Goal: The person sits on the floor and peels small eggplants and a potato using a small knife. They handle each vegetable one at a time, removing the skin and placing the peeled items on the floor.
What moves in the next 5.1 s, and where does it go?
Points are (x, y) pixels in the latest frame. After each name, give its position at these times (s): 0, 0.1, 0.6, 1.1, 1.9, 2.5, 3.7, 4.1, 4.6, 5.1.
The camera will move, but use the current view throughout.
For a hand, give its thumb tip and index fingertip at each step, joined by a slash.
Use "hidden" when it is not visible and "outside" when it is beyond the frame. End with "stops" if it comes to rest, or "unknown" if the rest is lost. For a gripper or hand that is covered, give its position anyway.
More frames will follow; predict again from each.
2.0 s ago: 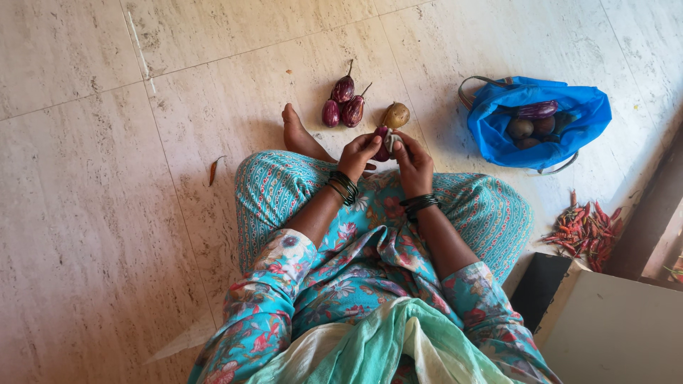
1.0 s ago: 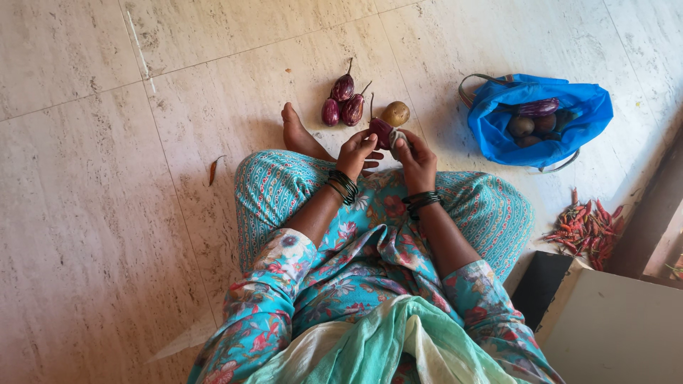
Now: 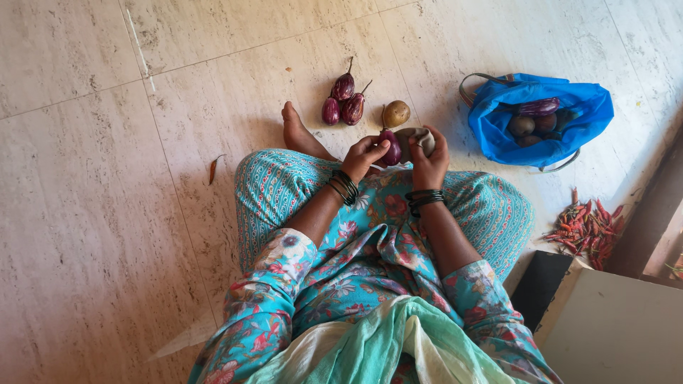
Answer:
small purple eggplant: (388, 147) (391, 150) (385, 144) (382, 141) (372, 150) (374, 154) (365, 150) (365, 148) (375, 152) (369, 147)
small grey cloth: (415, 142) (416, 140) (418, 141) (411, 142) (405, 137) (387, 148) (413, 154) (419, 132) (415, 140) (402, 144)
left hand: (386, 142)/(387, 143) (389, 145)/(392, 146) (383, 140)/(384, 139) (379, 136)/(380, 137) (389, 144)/(383, 143) (390, 154)/(388, 145) (378, 139)/(375, 136) (379, 137)/(377, 134) (382, 149)/(383, 143) (375, 138)/(376, 131)
right hand: (412, 139)/(422, 130) (410, 137)/(427, 131) (442, 135)/(436, 128) (412, 149)/(416, 133) (417, 138)/(412, 121) (400, 161)/(397, 129) (414, 143)/(423, 131) (431, 140)/(441, 122) (433, 139)/(435, 120) (409, 155)/(412, 129)

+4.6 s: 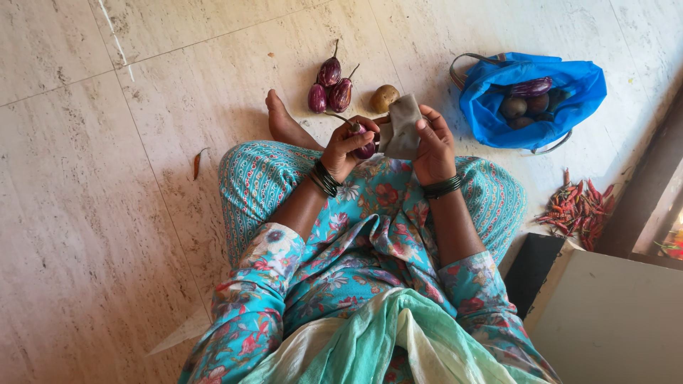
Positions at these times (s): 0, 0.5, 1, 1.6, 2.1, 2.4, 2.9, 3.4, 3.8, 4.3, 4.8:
small purple eggplant: (362, 141) (355, 135) (351, 136) (359, 138) (353, 134) (359, 137) (364, 137) (353, 122) (366, 128) (359, 126) (376, 133)
small grey cloth: (402, 127) (389, 131) (402, 138) (413, 126) (358, 129) (364, 137) (372, 123) (356, 126) (375, 123) (365, 116) (386, 124)
left hand: (368, 137)/(370, 131) (361, 126)/(361, 118) (359, 125)/(360, 118) (363, 127)/(364, 123) (345, 113)/(357, 122) (355, 118)/(365, 115) (360, 121)/(367, 122) (345, 116)/(353, 114) (360, 119)/(361, 122) (354, 121)/(357, 116) (371, 128)/(372, 121)
right hand: (421, 125)/(422, 105) (397, 142)/(399, 115) (403, 141)/(407, 125) (423, 124)/(430, 120) (361, 148)/(361, 128) (364, 150)/(364, 125) (380, 134)/(378, 122) (364, 146)/(358, 131) (381, 136)/(381, 122) (366, 143)/(364, 125) (396, 129)/(389, 121)

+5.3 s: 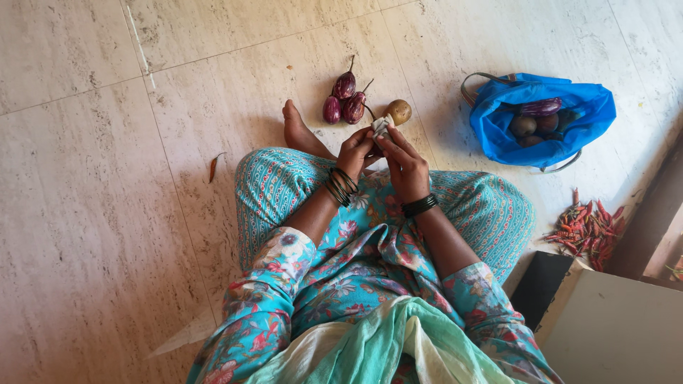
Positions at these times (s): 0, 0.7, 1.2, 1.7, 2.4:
small purple eggplant: (377, 140) (367, 132) (389, 149) (368, 132) (374, 138)
small grey cloth: (383, 127) (378, 137) (394, 136) (378, 136) (387, 138)
left hand: (372, 133)/(380, 128) (366, 128)/(375, 128) (388, 141)/(392, 144) (366, 129)/(372, 126) (367, 131)/(372, 128)
right hand: (386, 152)/(381, 137) (384, 151)/(381, 138) (403, 142)/(398, 132) (384, 151)/(381, 137) (393, 146)/(391, 133)

